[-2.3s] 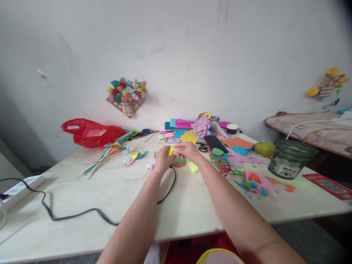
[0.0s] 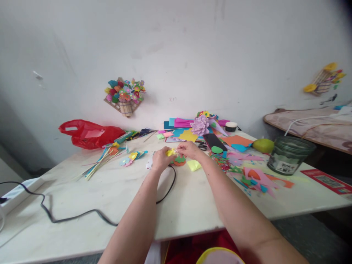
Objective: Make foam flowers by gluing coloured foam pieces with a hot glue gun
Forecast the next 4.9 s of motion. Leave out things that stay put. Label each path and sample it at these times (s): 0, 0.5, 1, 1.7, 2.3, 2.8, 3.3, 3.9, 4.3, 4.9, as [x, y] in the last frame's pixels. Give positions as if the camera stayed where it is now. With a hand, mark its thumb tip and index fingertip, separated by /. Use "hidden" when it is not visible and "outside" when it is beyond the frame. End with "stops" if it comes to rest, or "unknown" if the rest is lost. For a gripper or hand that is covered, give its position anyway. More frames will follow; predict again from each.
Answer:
small clear bag of yellow foam clay: [171, 153] [171, 152] [172, 152] [172, 152] [173, 152] [174, 153] [170, 150] [175, 151] [181, 150] [192, 151]
left hand: [174, 156]/[171, 151] [176, 155]/[172, 149] [175, 155]/[172, 149] [176, 155]/[174, 145] [176, 156]/[176, 146] [177, 156]/[177, 148] [175, 152]/[171, 145] [178, 154]/[175, 146] [185, 154]/[181, 146] [193, 155]/[194, 146]
right hand: [178, 152]/[177, 154] [179, 150]/[178, 152] [178, 154]/[176, 152] [178, 151]/[177, 151] [181, 153]/[178, 153] [182, 153]/[179, 153] [186, 141]/[185, 141] [190, 138]/[189, 140] [191, 137]/[192, 136] [191, 137]/[190, 136]

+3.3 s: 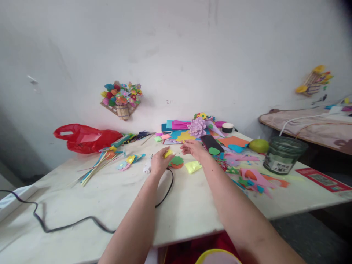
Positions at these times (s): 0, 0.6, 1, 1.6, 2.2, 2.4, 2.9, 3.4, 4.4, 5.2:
small clear bag of yellow foam clay: [168, 153] [172, 154] [179, 152] [190, 153] [186, 158] stops
left hand: [173, 155]/[169, 147] [176, 156]/[173, 149] [183, 156]/[179, 148] [190, 157]/[192, 148] [166, 150]/[166, 146] [163, 151]/[164, 147] [164, 154]/[164, 152] [163, 154]/[164, 151] [170, 155]/[170, 155] [179, 163]/[175, 154]
right hand: [183, 144]/[183, 143] [187, 140]/[186, 142] [188, 139]/[189, 138] [188, 139]/[187, 138] [186, 141]/[186, 143] [186, 140]/[186, 146] [184, 141]/[184, 147] [182, 142]/[183, 147] [180, 145]/[182, 149] [181, 150]/[180, 151]

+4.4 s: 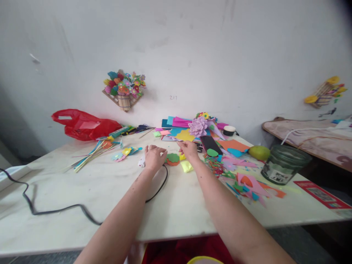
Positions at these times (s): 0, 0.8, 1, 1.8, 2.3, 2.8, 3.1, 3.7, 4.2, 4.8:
green foam flower cutout: [173, 157] [174, 156] [174, 157] [172, 152] [168, 149] [165, 146] [163, 146] [163, 147] [168, 154] [169, 153]
left hand: [167, 151]/[167, 152] [175, 160]/[172, 151] [173, 160]/[171, 151] [170, 154]/[167, 158] unknown
right hand: [178, 143]/[179, 147] [178, 147]/[177, 148] [179, 148]/[177, 148] [185, 141]/[183, 143] [180, 143]/[181, 146] [178, 147]/[177, 147] [175, 146]/[177, 153] [177, 145]/[179, 150] [177, 144]/[179, 148] [175, 150]/[174, 150]

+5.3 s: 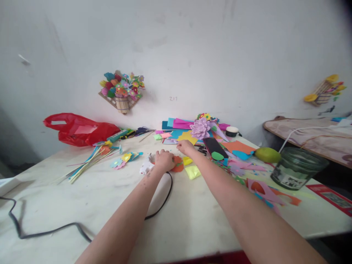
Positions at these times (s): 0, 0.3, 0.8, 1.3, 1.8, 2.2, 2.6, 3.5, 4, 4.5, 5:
small clear bag of yellow foam clay: [187, 161] [187, 161] [187, 161] [193, 159] [188, 149] [184, 149] [184, 151] [182, 154] stops
left hand: [176, 162]/[173, 160] [176, 161]/[174, 160] [183, 157]/[180, 154] [191, 163]/[192, 156] [187, 154]/[187, 146] [184, 154]/[183, 147] [185, 156]/[184, 146] [185, 158]/[182, 150] [184, 159]/[182, 152] stops
right hand: [179, 148]/[177, 149] [177, 154]/[178, 156] [195, 150]/[197, 152] [201, 160]/[196, 157] [196, 152]/[196, 146] [192, 150]/[191, 146] [191, 150]/[190, 147] [188, 155]/[185, 149] stops

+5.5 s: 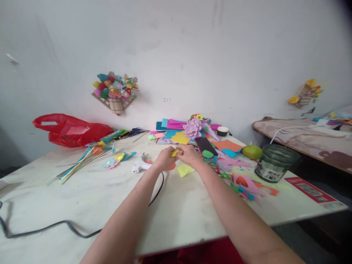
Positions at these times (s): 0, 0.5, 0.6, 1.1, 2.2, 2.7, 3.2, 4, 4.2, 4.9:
small clear bag of yellow foam clay: [176, 153] [175, 153] [175, 153] [177, 152] [179, 151] [180, 152] [180, 153] [184, 156] [187, 157] [174, 159]
small lump of yellow foam clay: hidden hidden hidden hidden hidden hidden hidden [199, 150] [206, 154] [250, 177]
left hand: [177, 157]/[177, 153] [176, 157]/[176, 152] [176, 156]/[176, 153] [175, 155]/[178, 152] [175, 153]/[177, 150] [174, 152]/[177, 151] [175, 154]/[178, 151] [183, 159]/[183, 154] [185, 160]/[185, 154] [172, 152]/[170, 149]
right hand: [179, 153]/[176, 149] [180, 153]/[175, 150] [179, 153]/[175, 150] [180, 152]/[177, 149] [181, 150]/[181, 152] [181, 152]/[181, 152] [182, 155]/[181, 153] [195, 135]/[194, 137] [198, 132]/[195, 137] [261, 184]/[264, 181]

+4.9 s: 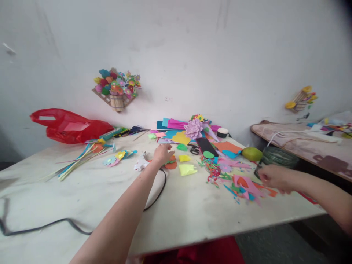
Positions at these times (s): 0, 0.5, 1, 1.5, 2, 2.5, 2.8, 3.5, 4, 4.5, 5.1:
white hot glue gun: [141, 164] [141, 164] [141, 164] [141, 164] [144, 160] [163, 135] [177, 138] [178, 142] [175, 143] [171, 145] [171, 144]
small lump of yellow foam clay: [251, 178] [284, 197] [280, 196] hidden hidden hidden hidden hidden hidden hidden hidden
left hand: [174, 151]/[172, 148] [172, 153]/[170, 151] [165, 153]/[164, 151] [145, 150]/[144, 145] [142, 134]/[140, 131] [119, 126]/[117, 124] [157, 150]/[154, 152] [162, 161]/[160, 157] [159, 158]/[158, 158] [157, 157]/[157, 159] [158, 151]/[156, 155]
right hand: [261, 186]/[264, 183] [264, 178]/[271, 181] [179, 153]/[179, 154] [160, 157]/[160, 156] [147, 168]/[145, 161] [164, 143]/[163, 138] [174, 144]/[176, 144] [173, 147]/[176, 148] [171, 152]/[173, 150] [172, 155]/[170, 148] [171, 155]/[170, 149]

